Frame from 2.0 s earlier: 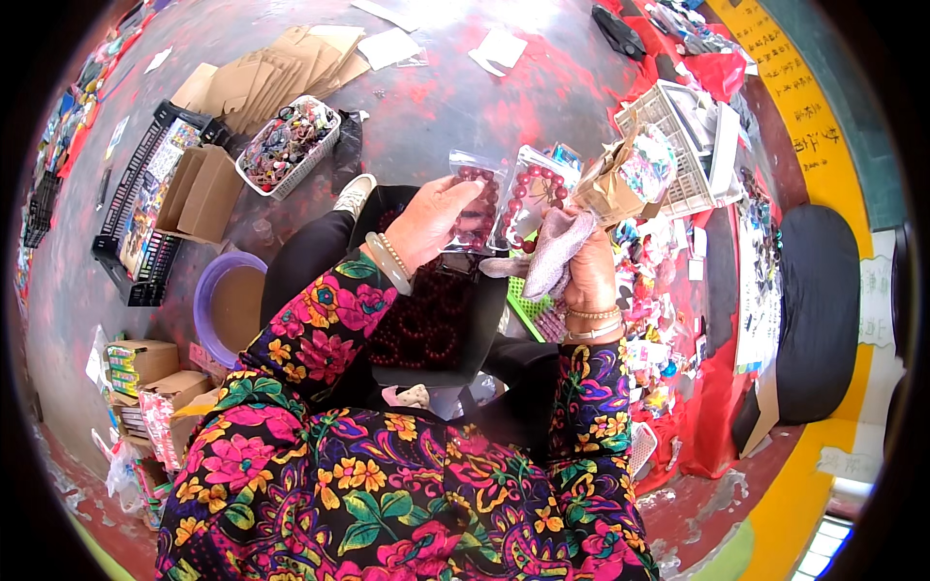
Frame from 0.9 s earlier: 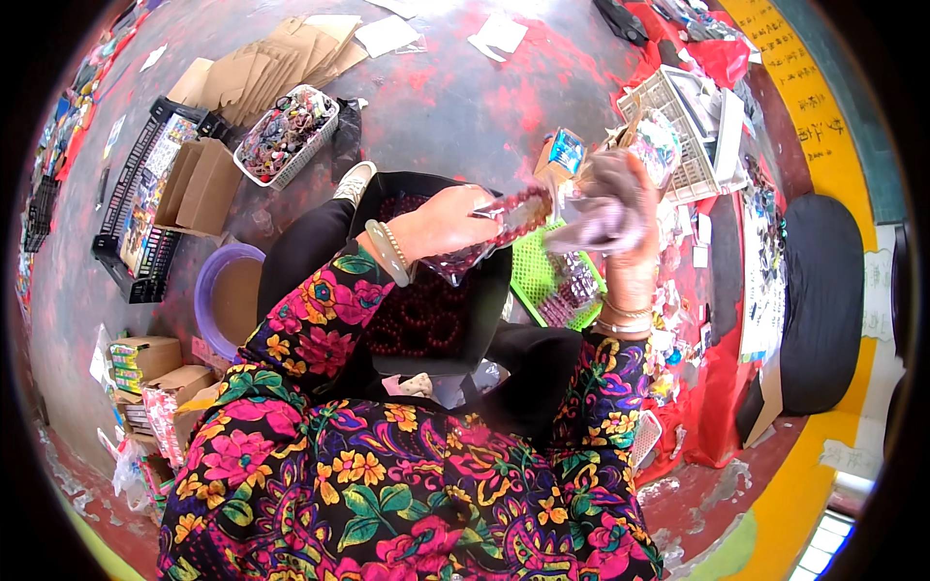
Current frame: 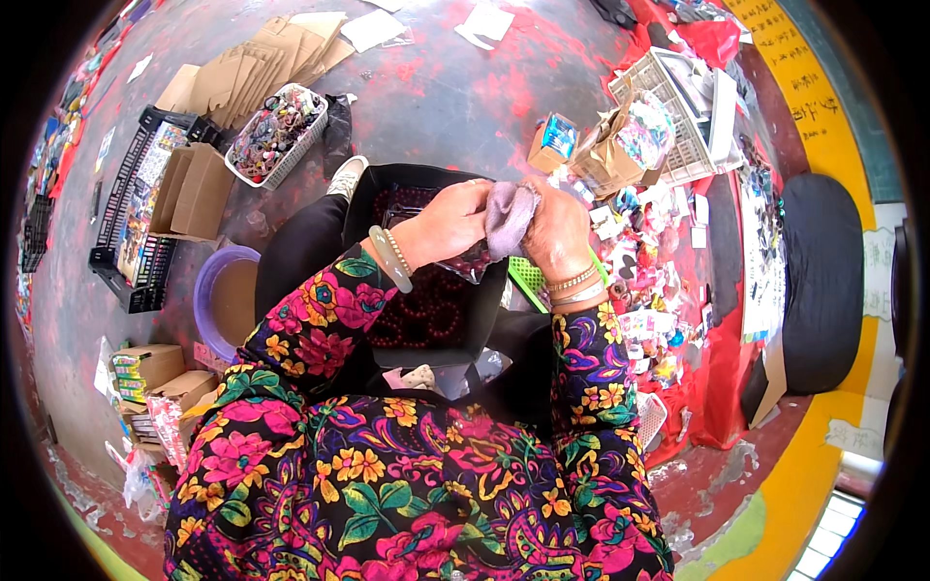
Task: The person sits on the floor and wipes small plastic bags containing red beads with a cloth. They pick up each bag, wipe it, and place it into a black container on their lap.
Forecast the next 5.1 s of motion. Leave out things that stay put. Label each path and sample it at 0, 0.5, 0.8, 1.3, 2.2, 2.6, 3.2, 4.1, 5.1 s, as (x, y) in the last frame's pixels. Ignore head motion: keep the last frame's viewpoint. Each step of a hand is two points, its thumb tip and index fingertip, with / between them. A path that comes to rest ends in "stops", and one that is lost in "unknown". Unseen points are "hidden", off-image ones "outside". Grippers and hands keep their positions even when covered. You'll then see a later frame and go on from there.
light purple cloth: (507, 218) (531, 216) (560, 217) (508, 214) (548, 202) (544, 214) (554, 204) (495, 211) (495, 199)
clear bag with red bead bracelet: (468, 256) (475, 240) (472, 229) (466, 243) (494, 199) (484, 245) (486, 199) (462, 180) (490, 157)
clear bag with red bead bracelet: (487, 217) (491, 211) (507, 193) (508, 189) (510, 182) (496, 247) (500, 184) (466, 195) (479, 200)
left hand: (504, 217)/(517, 202) (496, 198)/(509, 191) (487, 185)/(497, 182) (496, 204)/(507, 198) (476, 166)/(496, 165) (505, 197)/(515, 207) (488, 168)/(502, 176) (450, 139)/(466, 154) (474, 135)/(506, 150)
right hand: (524, 202)/(525, 195) (546, 201)/(542, 182) (562, 206)/(559, 178) (522, 200)/(521, 181) (565, 172)/(555, 163) (544, 195)/(537, 182) (568, 181)/(550, 172) (488, 193)/(480, 189) (518, 201)/(510, 165)

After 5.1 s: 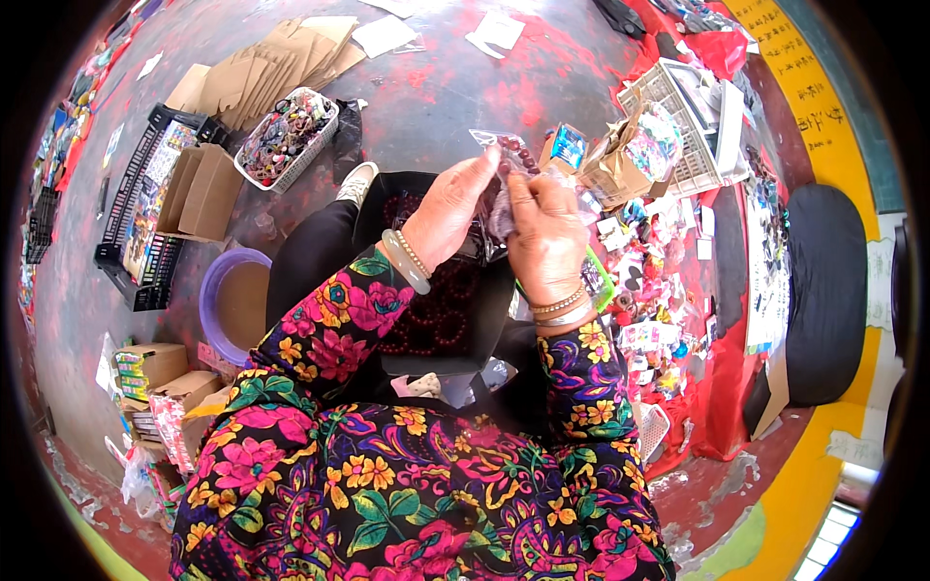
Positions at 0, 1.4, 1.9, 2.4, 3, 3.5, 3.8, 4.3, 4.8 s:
light purple cloth: (503, 211) (573, 199) (513, 199) (487, 205) (526, 238) (563, 229) (538, 228) (514, 202) (532, 192)
clear bag with red bead bracelet: (498, 168) (514, 222) (492, 243) (460, 156) (483, 157) (480, 165) (508, 177) (513, 165) hidden
clear bag with red bead bracelet: (487, 211) (505, 265) (493, 270) (454, 217) (483, 219) (540, 170) (523, 165) hidden hidden
left hand: (484, 146)/(515, 161) (513, 208)/(526, 206) (492, 198)/(506, 199) (430, 145)/(455, 146) (449, 143)/(477, 149) (473, 165)/(494, 152) (504, 186)/(524, 179) (516, 214)/(528, 184) (518, 235)/(533, 208)
right hand: (526, 213)/(519, 177) (595, 191)/(586, 177) (519, 201)/(526, 178) (495, 240)/(470, 223) (525, 217)/(517, 209) (569, 198)/(561, 183) (543, 193)/(537, 184) (523, 212)/(523, 166) (545, 194)/(543, 162)

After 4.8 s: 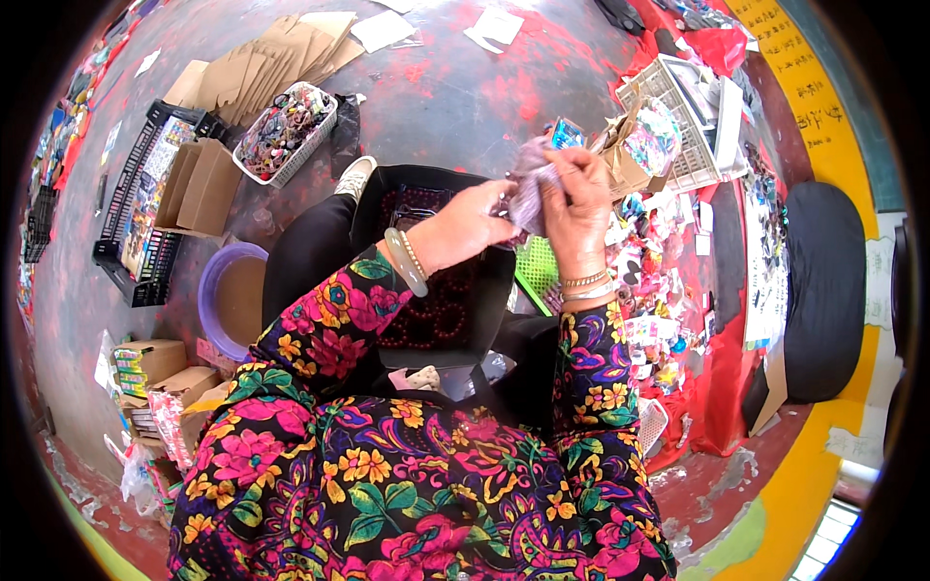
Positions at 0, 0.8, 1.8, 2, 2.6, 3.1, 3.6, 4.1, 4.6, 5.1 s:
light purple cloth: (532, 183) (518, 185) (572, 191) (566, 190) (563, 215) (570, 217) (571, 206) (566, 215) (575, 192) (565, 190)
clear bag with red bead bracelet: hidden hidden (526, 165) (528, 167) (514, 221) (495, 171) (516, 178) (522, 217) (510, 157) (513, 178)
clear bag with red bead bracelet: hidden hidden (541, 155) (542, 158) (528, 236) (511, 161) (531, 173) (531, 202) (524, 142) (547, 160)
left hand: (517, 226)/(532, 199) (510, 226)/(529, 195) (509, 180)/(532, 164) (510, 190)/(534, 171) (515, 189)/(531, 194) (473, 139)/(497, 158) (487, 154)/(516, 161) (517, 193)/(532, 203) (485, 154)/(506, 146) (520, 189)/(530, 179)
right hand: (545, 185)/(543, 154) (543, 187)/(531, 157) (602, 174)/(597, 138) (572, 194)/(588, 134) (567, 179)/(561, 166) (576, 181)/(564, 170) (570, 178)/(571, 155) (572, 165)/(556, 168) (635, 162)/(596, 150) (564, 174)/(574, 151)

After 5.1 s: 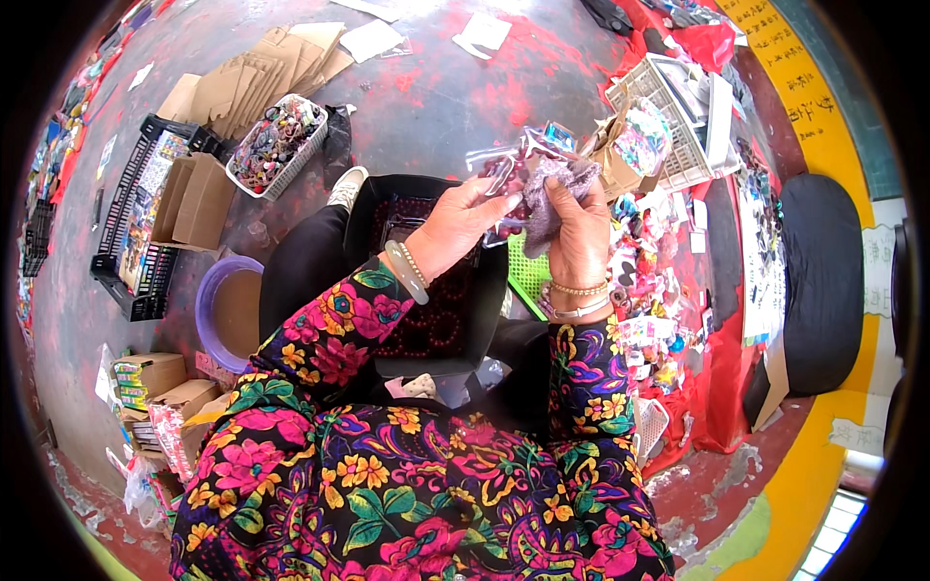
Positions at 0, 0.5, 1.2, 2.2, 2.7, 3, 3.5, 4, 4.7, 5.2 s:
light purple cloth: (554, 196) (541, 205) (509, 187) (502, 235) (535, 250) (513, 239) (448, 242) (469, 221) (456, 295) (434, 238)
clear bag with red bead bracelet: (501, 186) (503, 208) (485, 188) (475, 161) (493, 182) (479, 176) (475, 175) (462, 180) (445, 189) (435, 169)
clear bag with red bead bracelet: (535, 167) (513, 193) (495, 174) (480, 169) (516, 185) (509, 180) (515, 195) (514, 189) (511, 182) (499, 170)
left hand: (508, 197)/(519, 187) (509, 201)/(519, 199) (487, 183)/(502, 173) (463, 156)/(484, 149) (489, 189)/(507, 180) (490, 182)/(508, 180) (456, 195)/(483, 193) (491, 202)/(521, 194) (466, 182)/(479, 198) (436, 179)/(465, 174)
right hand: (552, 180)/(561, 157) (546, 175)/(542, 167) (524, 201)/(515, 169) (516, 234)/(501, 209) (541, 202)/(534, 203) (527, 198)/(526, 210) (449, 239)/(449, 208) (479, 201)/(492, 180) (471, 269)/(460, 243) (455, 239)/(425, 220)

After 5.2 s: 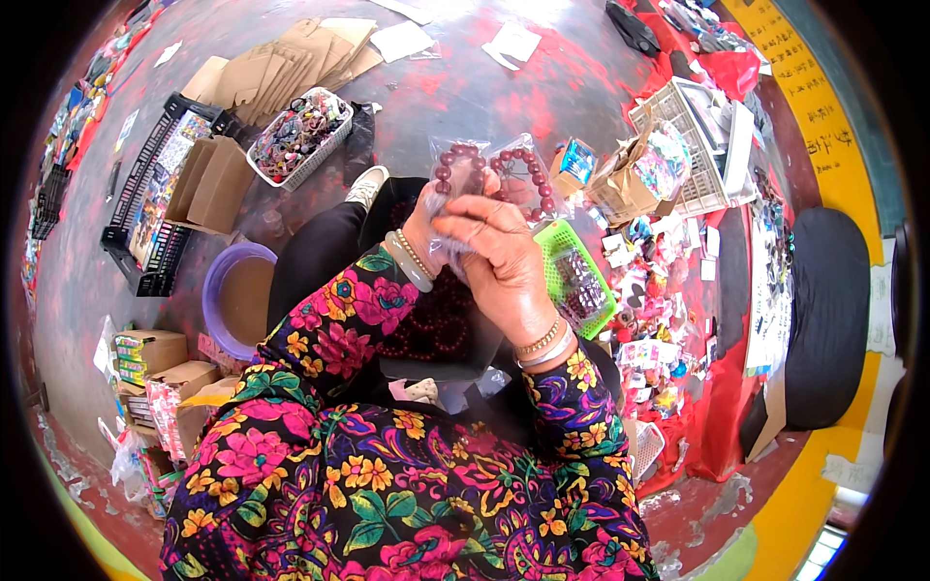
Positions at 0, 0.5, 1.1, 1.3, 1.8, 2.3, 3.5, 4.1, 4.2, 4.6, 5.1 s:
light purple cloth: (453, 243) (453, 247) (456, 257) (483, 265) (508, 270) (442, 319) (443, 310) (544, 178) (570, 159) (462, 160) (432, 189)
clear bag with red bead bracelet: (459, 174) (468, 177) (470, 174) (463, 177) (475, 145) (388, 114) (415, 135) (451, 144) (458, 150) (489, 144) (468, 145)
clear bag with red bead bracelet: (522, 180) (523, 182) (516, 174) (494, 164) (486, 201) (440, 292) (449, 253) (449, 253) (449, 253) hidden hidden
left hand: (459, 184)/(488, 182) (473, 193)/(496, 190) (455, 171)/(495, 176) (452, 153)/(481, 162) (484, 149)/(481, 163) (385, 105)/(394, 102) (421, 139)/(432, 130) (438, 137)/(457, 119) (448, 140)/(474, 121) (441, 124)/(495, 131) (434, 120)/(478, 119)
right hand: (474, 245)/(446, 224) (471, 246)/(450, 224) (477, 246)/(460, 230) (492, 237)/(485, 237) (512, 210)/(515, 212) (460, 285)/(454, 287) (454, 295)/(444, 293) (574, 165)/(566, 151) (603, 154)/(597, 138) (466, 192)/(464, 153) (455, 209)/(440, 181)

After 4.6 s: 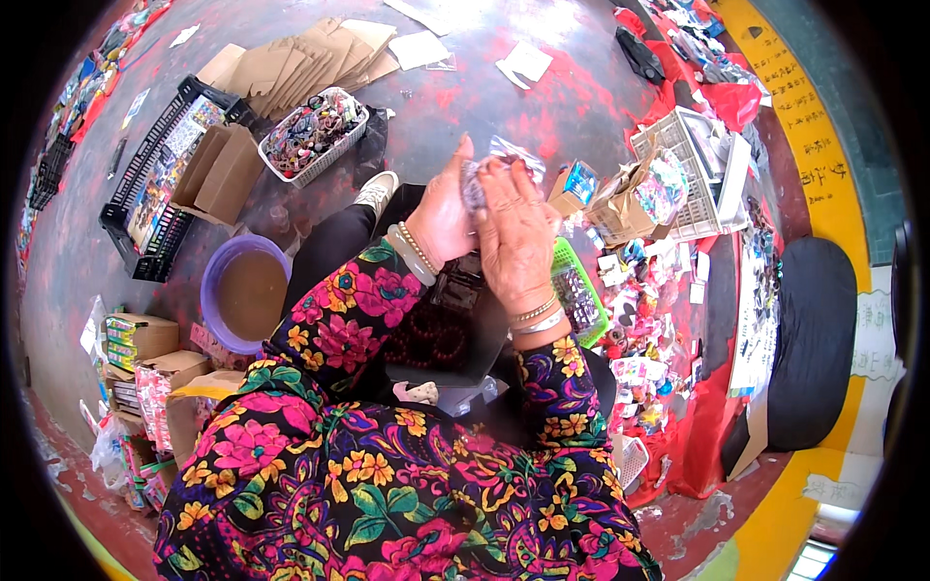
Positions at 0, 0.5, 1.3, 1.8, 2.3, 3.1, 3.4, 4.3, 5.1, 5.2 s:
light purple cloth: (485, 180) (456, 205) (484, 201) (537, 212) (566, 198) (483, 196) (523, 191) (455, 211) (473, 222) (476, 235)
clear bag with red bead bracelet: (509, 167) (490, 167) (497, 179) (505, 218) (506, 229) (493, 208) (501, 232) (472, 173) hidden hidden
left hand: (465, 144)/(514, 155) (460, 140)/(501, 142) (471, 151)/(514, 154) (505, 193)/(515, 185) (508, 198)/(529, 191) (467, 146)/(529, 179) (477, 160)/(524, 182) (431, 125)/(490, 140) (464, 155)/(516, 168) (470, 159)/(522, 174)
right hand: (486, 211)/(488, 174) (476, 226)/(466, 198) (507, 211)/(499, 186) (564, 192)/(564, 181) (582, 190)/(586, 168) (495, 228)/(479, 205) (530, 206)/(523, 180) (474, 240)/(459, 217) (479, 235)/(487, 190) (482, 231)/(492, 191)

